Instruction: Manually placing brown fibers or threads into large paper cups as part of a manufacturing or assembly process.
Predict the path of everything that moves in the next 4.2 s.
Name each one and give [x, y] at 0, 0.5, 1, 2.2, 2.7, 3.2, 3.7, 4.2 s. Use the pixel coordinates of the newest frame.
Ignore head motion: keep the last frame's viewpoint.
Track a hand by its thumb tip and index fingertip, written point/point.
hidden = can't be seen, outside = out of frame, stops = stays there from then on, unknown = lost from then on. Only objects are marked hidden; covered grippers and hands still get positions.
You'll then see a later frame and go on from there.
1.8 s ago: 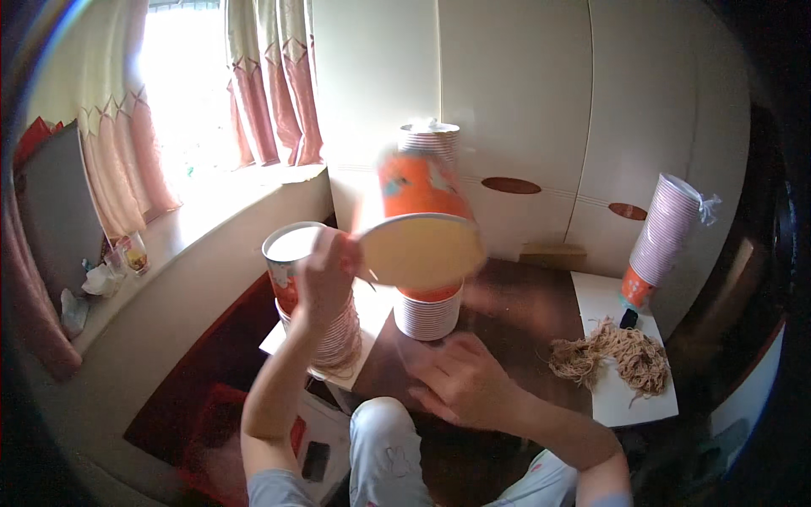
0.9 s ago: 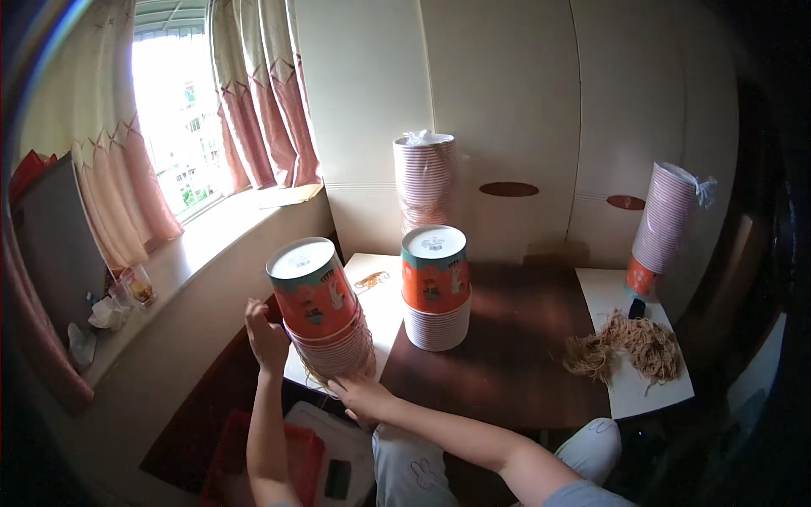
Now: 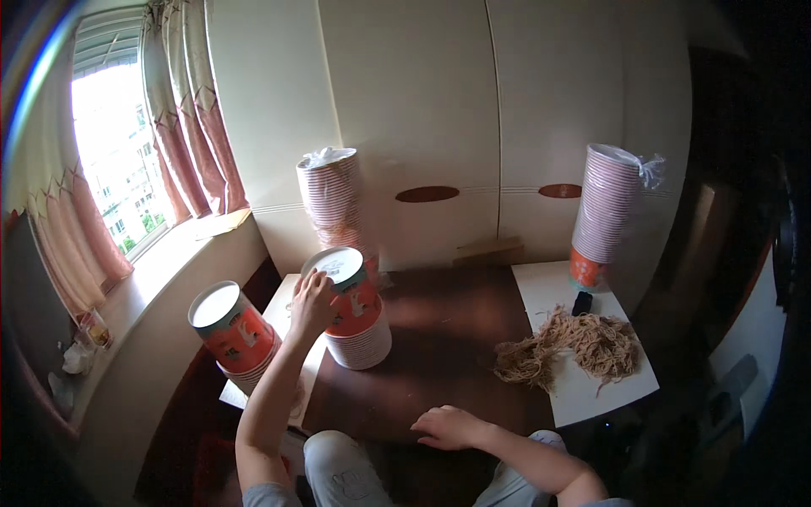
orange and green paper bucket: [345, 292] [350, 247] [432, 320] [424, 397] [427, 417] [426, 409] [424, 421] [430, 435]
left hand: [338, 298]/[329, 281] [330, 246]/[323, 245] [372, 325]/[380, 328] [406, 368]/[401, 367] [417, 380]/[411, 379] [406, 377]/[414, 360] [416, 386]/[414, 380] [424, 399]/[418, 393]
right hand: [421, 441]/[413, 427] [444, 412]/[440, 402] [478, 332]/[481, 316] [466, 368]/[454, 362] [451, 373]/[435, 383] [455, 367]/[439, 377] [444, 380]/[439, 387] [424, 394]/[419, 400]

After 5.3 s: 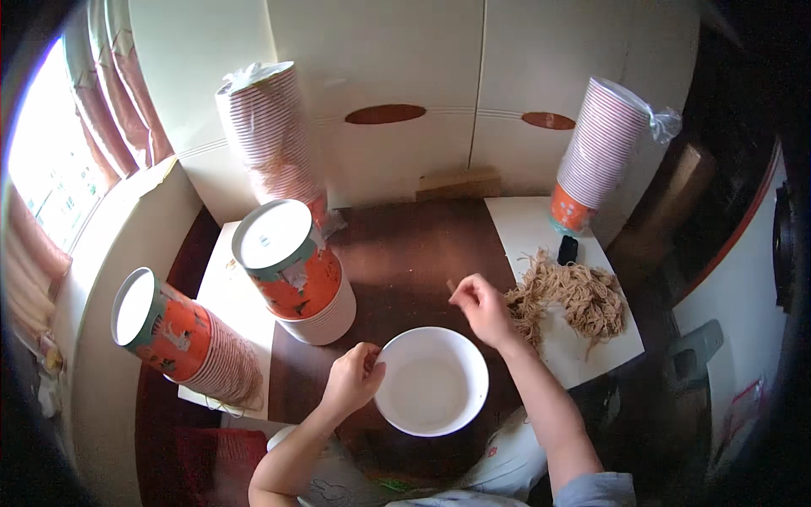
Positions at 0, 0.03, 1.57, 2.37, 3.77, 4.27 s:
strand of brown twine: [456, 292] [442, 303] [453, 343] stops
left hand: [380, 363]/[375, 354] [379, 362]/[375, 354] [377, 364]/[381, 354] [387, 378]/[382, 377] [380, 374]/[384, 365] [326, 356]/[327, 357]
right hand: [455, 298]/[458, 295] [445, 307]/[446, 302] [397, 370]/[399, 366] stops

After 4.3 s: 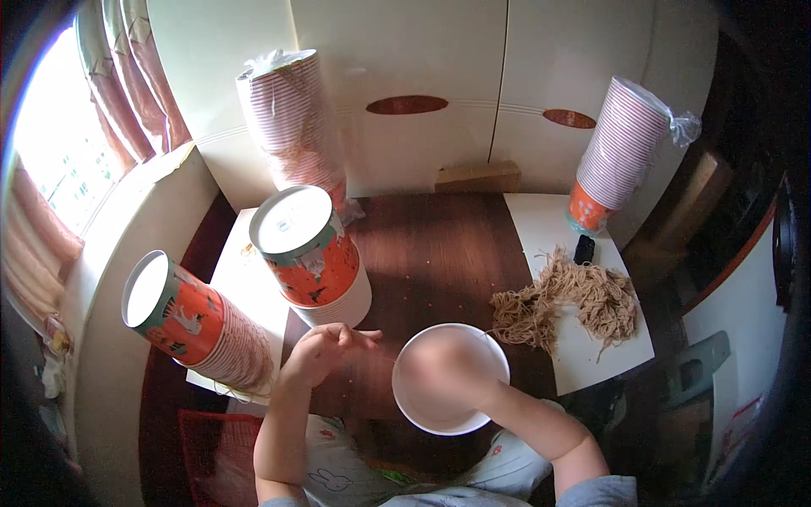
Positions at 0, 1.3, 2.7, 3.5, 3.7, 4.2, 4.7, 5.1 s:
strand of brown twine: [474, 342] [407, 361] [398, 367] stops
left hand: [342, 344]/[344, 345] [398, 355]/[400, 357] [389, 364]/[387, 343] [388, 371]/[385, 362] [389, 365]/[386, 356] [390, 364]/[393, 354] [395, 363]/[396, 355] [392, 359]/[402, 363]

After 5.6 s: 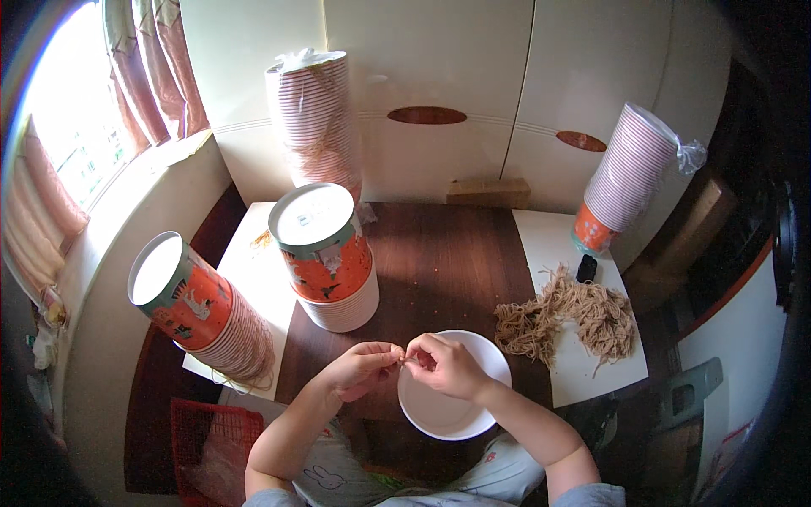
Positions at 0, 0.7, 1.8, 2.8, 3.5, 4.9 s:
strand of brown twine: [405, 360] [407, 359] [403, 355] [401, 355] [409, 353] [424, 380]
left hand: [396, 350]/[403, 357] [400, 356]/[405, 359] [397, 358]/[400, 356] [391, 345]/[387, 339] [404, 364]/[402, 354] [400, 374]/[393, 369]
right hand: [409, 363]/[413, 357] [409, 363]/[412, 360] [410, 355]/[409, 351] [412, 357]/[414, 354] [414, 355]/[410, 346] [454, 397]/[447, 396]

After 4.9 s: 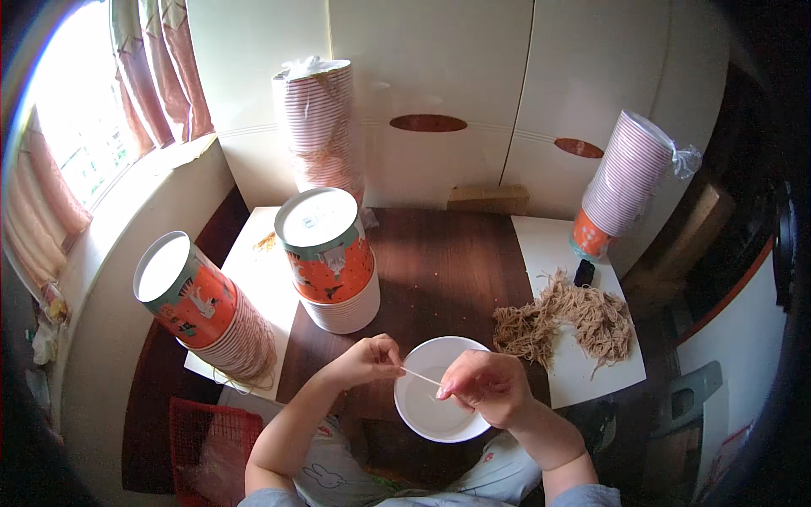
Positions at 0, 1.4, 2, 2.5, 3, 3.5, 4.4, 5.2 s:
orange and green paper bucket: [446, 389] [453, 372] [458, 371] [456, 369] [460, 362] [458, 359] [452, 359] [447, 348]
strand of brown twine: [424, 378] [461, 345] [463, 368] [432, 345] [454, 345] [464, 326] [458, 321] [449, 308]
left hand: [401, 374]/[394, 369] [413, 326]/[407, 313] [453, 388]/[451, 378] [434, 387]/[424, 379] [410, 408]/[410, 403] [405, 402]/[408, 397] [400, 396]/[401, 391] [400, 387]/[399, 381]
right hand: [454, 391]/[447, 390] [519, 332]/[492, 321] [503, 326]/[490, 323] [442, 384]/[441, 374] [451, 387]/[449, 382] [468, 404]/[471, 399] [462, 405]/[462, 403] [460, 398]/[451, 395]

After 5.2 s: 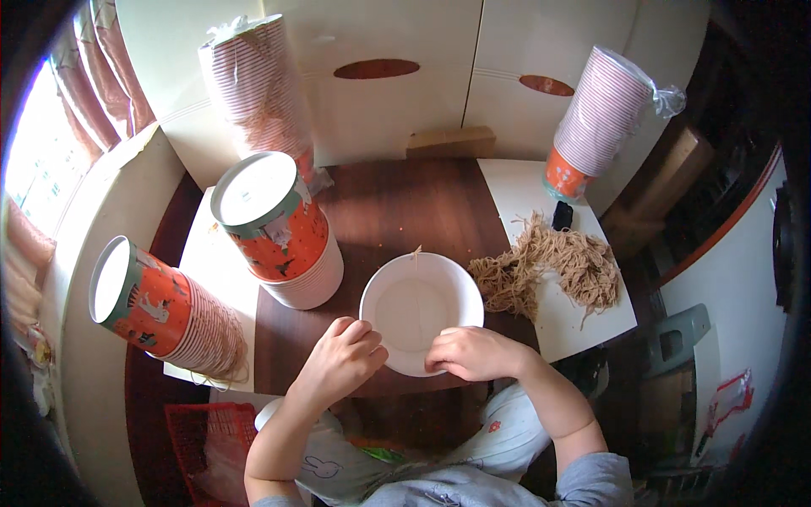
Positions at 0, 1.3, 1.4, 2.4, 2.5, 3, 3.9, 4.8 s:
orange and green paper bucket: [421, 314] [440, 296] [440, 297] stops
strand of brown twine: [418, 269] [421, 338] [420, 339] [414, 319] [414, 319] [409, 322] [405, 316] [413, 320]
left hand: [375, 365]/[372, 358] [413, 352]/[405, 345] [413, 351]/[406, 345] [404, 334]/[407, 326] [409, 339]/[411, 332] [398, 332]/[400, 323] [383, 318]/[378, 310] [396, 339]/[401, 341]
right hand: [442, 368]/[433, 365] [422, 345]/[411, 327] [422, 344]/[411, 326] [426, 330]/[402, 319] [422, 329]/[400, 316] [415, 327]/[410, 310] [421, 323]/[400, 307] [426, 310]/[425, 300]

